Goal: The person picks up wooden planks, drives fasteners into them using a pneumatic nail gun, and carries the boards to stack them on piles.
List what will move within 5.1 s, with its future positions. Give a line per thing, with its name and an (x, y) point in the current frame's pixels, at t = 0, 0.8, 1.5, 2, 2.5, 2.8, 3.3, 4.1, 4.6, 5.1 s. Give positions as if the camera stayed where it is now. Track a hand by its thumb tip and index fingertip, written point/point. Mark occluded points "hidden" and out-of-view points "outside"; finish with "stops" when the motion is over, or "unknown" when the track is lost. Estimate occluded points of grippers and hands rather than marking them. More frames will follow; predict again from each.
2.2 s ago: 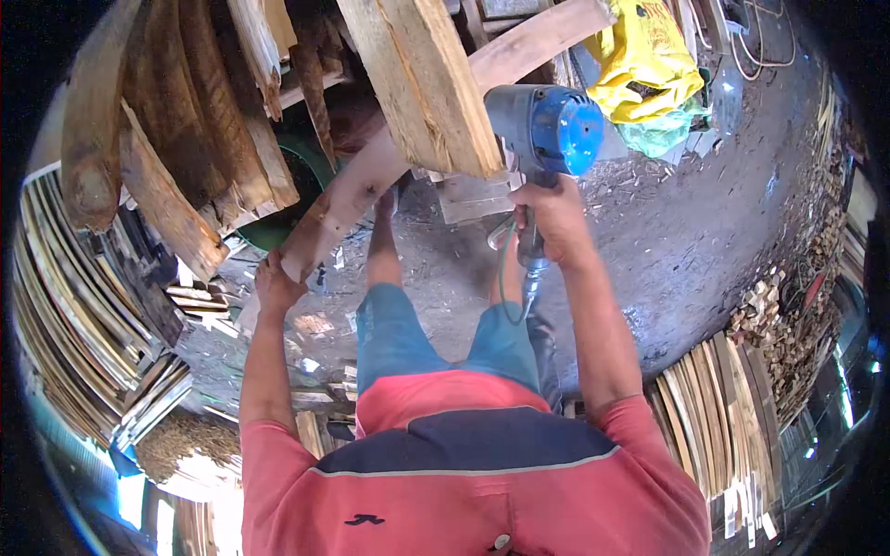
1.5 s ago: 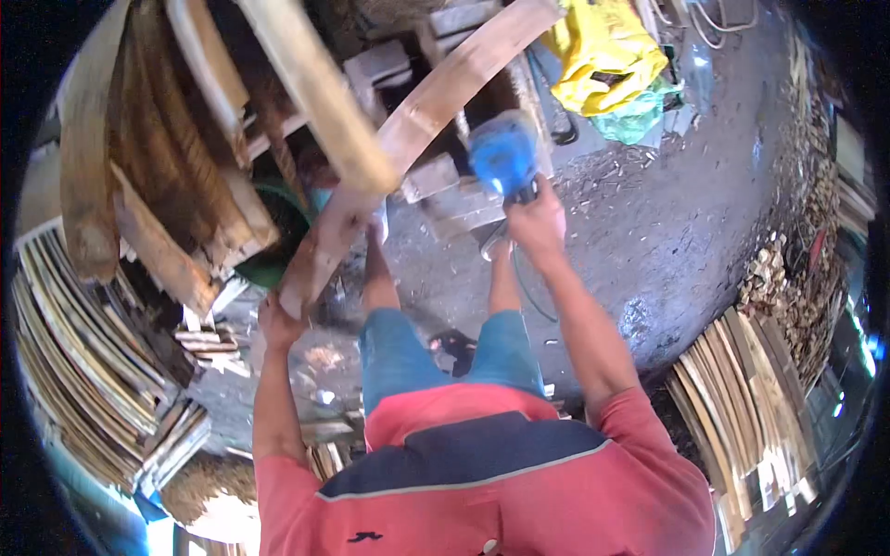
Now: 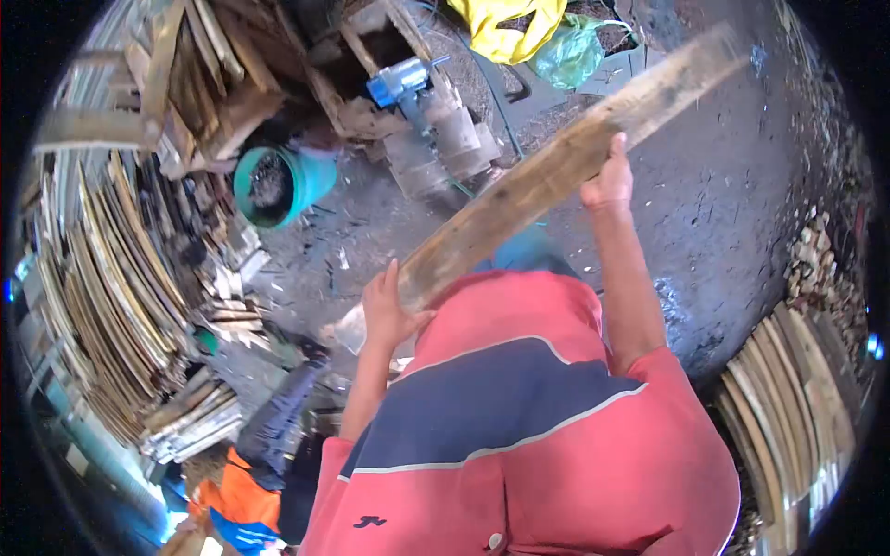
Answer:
long weathered tan plank: (535, 188) (480, 368) (505, 505) (444, 390) (444, 390) (444, 390) (444, 390) (444, 390) (444, 390) hidden
left hand: (426, 312)/(392, 264) (526, 402)/(488, 408) (561, 486)/(554, 488) (512, 479)/(514, 474) (519, 435)/(515, 429) (500, 424)/(497, 420) (441, 441)/(440, 437) (308, 395)/(309, 388) (302, 393)/(302, 385) (401, 346)/(407, 337)
right hand: (620, 136)/(595, 123) (439, 307)/(432, 297) (509, 411)/(511, 405) (528, 400)/(520, 388) (511, 507)/(504, 497) (515, 552)/(516, 544) outside outside outside outside

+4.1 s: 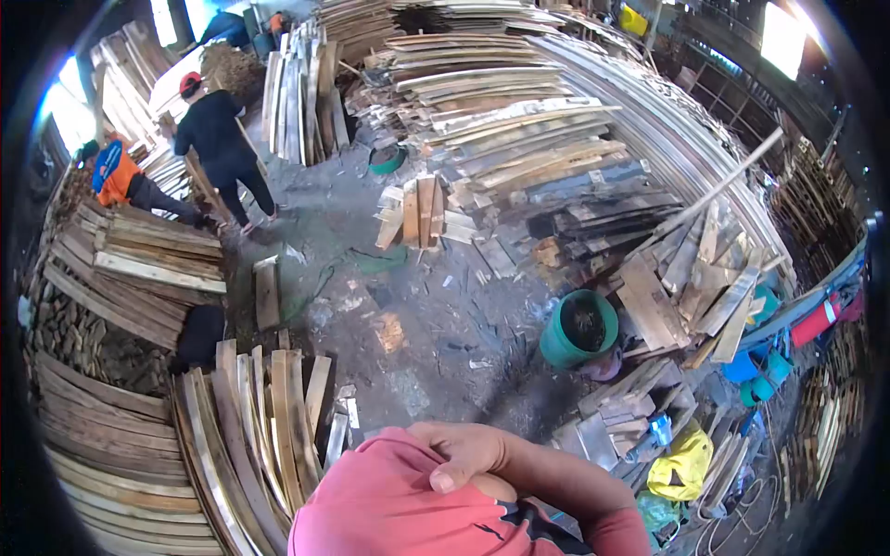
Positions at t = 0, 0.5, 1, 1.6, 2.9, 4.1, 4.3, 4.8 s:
tapered golden-brown plank: hidden hidden (735, 329) (735, 329) (735, 329) (706, 311) (701, 321) (694, 329)
left hand: (482, 371)/(484, 370) (505, 375)/(508, 373) (565, 479)/(565, 481) (550, 423)/(553, 425) (636, 422)/(639, 428) (700, 311)/(699, 317) (687, 330)/(681, 341) (710, 302)/(725, 286)
right hand: (441, 492)/(380, 480) (443, 528)/(375, 511) (440, 509)/(399, 520) (500, 394)/(455, 418) (702, 342)/(698, 350) (724, 323)/(707, 314) (708, 314)/(704, 320) (722, 384)/(719, 387)

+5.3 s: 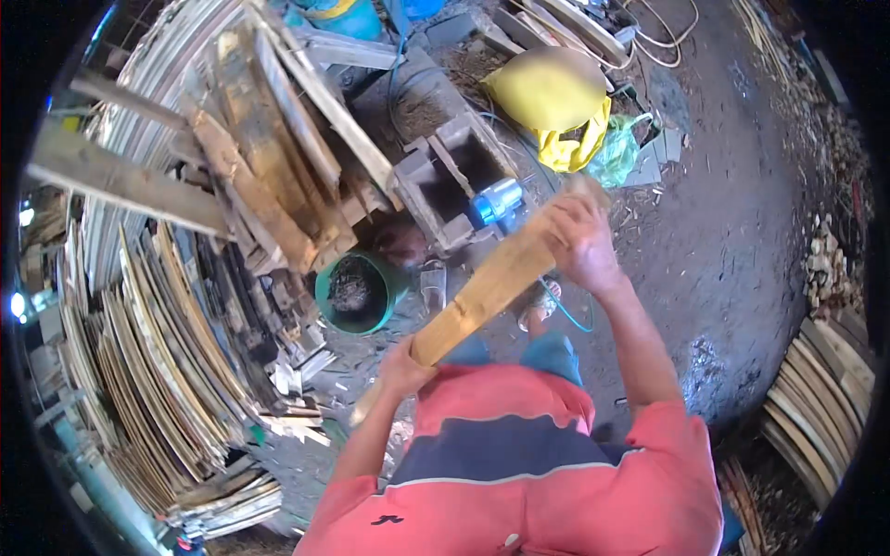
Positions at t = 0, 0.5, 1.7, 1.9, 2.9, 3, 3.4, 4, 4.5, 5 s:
blue and grey pneumatic nail gun: (498, 204) (495, 206) (475, 194) (474, 194) (470, 190) (472, 192) (478, 203) (493, 199) stops
tapered golden-brown plank: (489, 285) (447, 181) (451, 194) (452, 193) (452, 199) (451, 200) (445, 202) (446, 194) (434, 228) (260, 202)
left hand: (434, 360)/(418, 336) (420, 244)/(404, 226) (416, 269)/(408, 262) (417, 269)/(408, 261) (416, 271)/(411, 261) (414, 271)/(408, 263) (417, 271)/(407, 259) (414, 289)/(395, 264) (386, 355)/(382, 321) (321, 336)/(307, 307)
right hand: (545, 241)/(551, 226) (511, 239)/(523, 207) (481, 235)/(484, 241) (478, 233)/(480, 236) (477, 226)/(482, 232) (476, 229)/(481, 234) (472, 237)/(474, 244) (504, 233)/(518, 212) (502, 203)/(490, 187) (312, 165)/(329, 139)

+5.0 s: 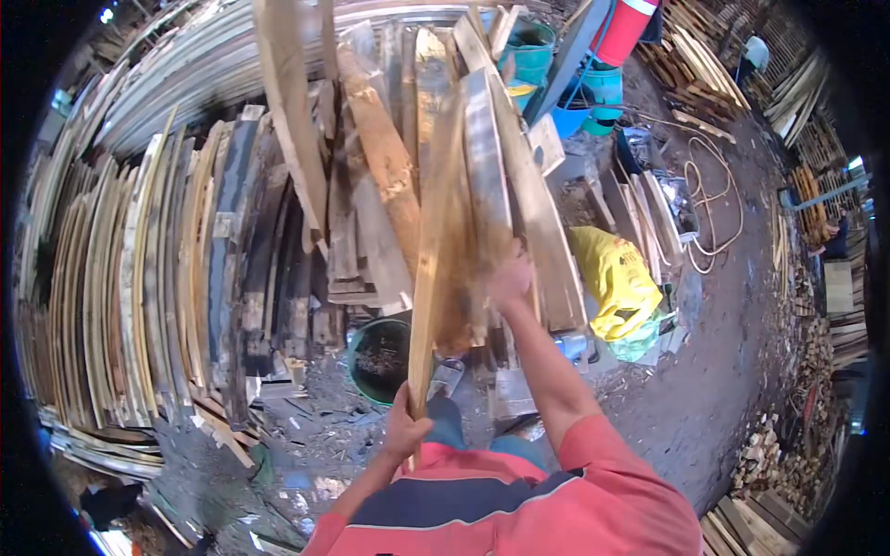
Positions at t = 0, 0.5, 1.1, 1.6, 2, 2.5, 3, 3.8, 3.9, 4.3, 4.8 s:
tapered golden-brown plank: (435, 257) (401, 273) (374, 296) (361, 410) outside outside hidden hidden hidden hidden hidden
whitish plank with a broken end: (485, 167) (474, 197) (481, 175) (493, 230) (493, 230) (493, 230) (493, 230) (468, 203) (470, 190) (465, 211) (573, 266)
left hand: (430, 420)/(414, 382) (412, 406)/(422, 382) (415, 415)/(422, 424) (435, 523)/(439, 519) outside outside (508, 526)/(497, 519) (395, 440)/(392, 435) (384, 441)/(379, 437) (401, 440)/(398, 439) (492, 403)/(496, 396)
right hand: (493, 255)/(520, 244) (484, 306)/(490, 296) (492, 286)/(510, 265) (478, 473)/(471, 458) (543, 496)/(534, 486) (499, 530)/(490, 520) (585, 480)/(582, 468) (492, 276)/(521, 266) (493, 263)/(509, 264) (485, 282)/(503, 299) (558, 392)/(562, 379)

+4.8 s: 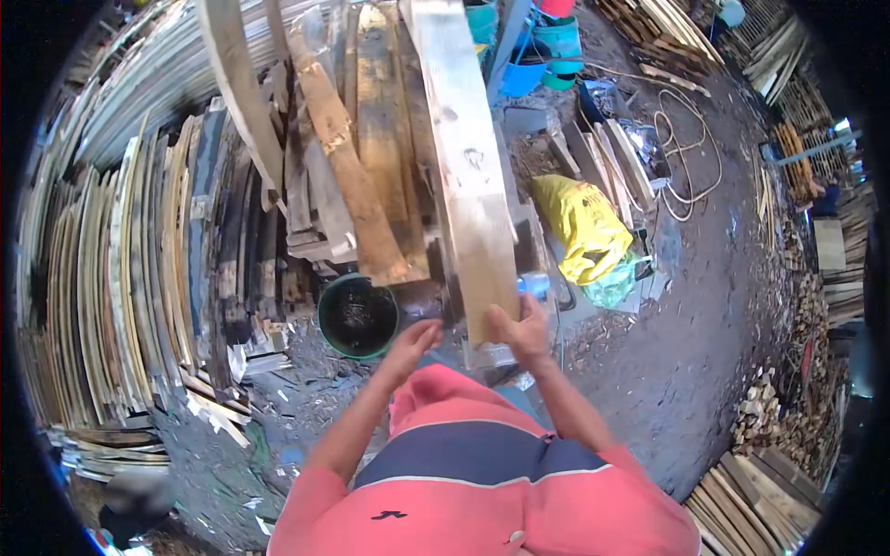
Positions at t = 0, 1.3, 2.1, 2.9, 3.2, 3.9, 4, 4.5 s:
blue and grey pneumatic nail gun: (533, 288) (526, 281) (521, 270) (520, 258) (537, 267) (569, 261) (568, 256) (563, 247)
whitish plank with a broken end: (470, 167) (484, 266) (472, 278) (479, 272) (485, 266) (453, 288) stops
left hand: (433, 329)/(440, 325) (449, 308)/(433, 302) (444, 308)/(427, 294) (448, 313)/(432, 299) (442, 311)/(428, 299) (383, 339)/(362, 344) stops
right hand: (491, 308)/(499, 297) (528, 318)/(545, 297) (511, 300)/(514, 303) (514, 290)/(516, 294) (529, 304)/(532, 306) (554, 289)/(553, 295) (552, 282)/(552, 289) (552, 270)/(551, 276)

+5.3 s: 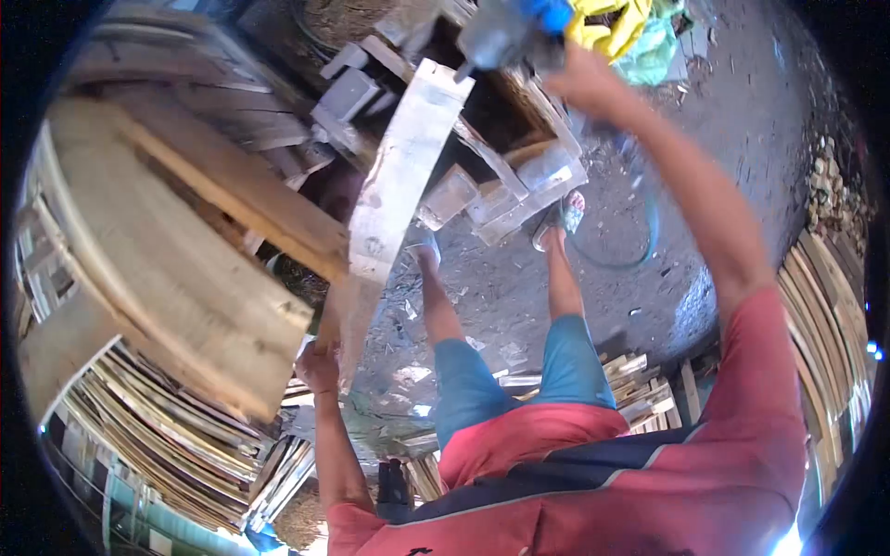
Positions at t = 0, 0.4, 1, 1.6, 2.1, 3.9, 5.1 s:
blue and grey pneumatic nail gun: (515, 31) (532, 59) (518, 134) (518, 151) (518, 151) (518, 151) hidden
whitish plank with a broken end: (394, 188) (395, 198) (394, 209) (413, 307) (532, 451) hidden hidden
rough orange-brown plank: (112, 338) (112, 338) (112, 338) (112, 338) (112, 338) (112, 338) (48, 409)
left hand: (334, 341)/(321, 347) (347, 340)/(330, 348) (360, 345)/(366, 353) (396, 420)/(392, 411) (561, 462)/(565, 458) (550, 437)/(541, 429) (353, 387)/(354, 378)
right hand: (550, 74)/(560, 50) (503, 111)/(518, 118) (533, 178)/(557, 146) (541, 321)/(546, 286) (635, 271)/(635, 261) (650, 329)/(655, 315) (201, 527)/(168, 463)

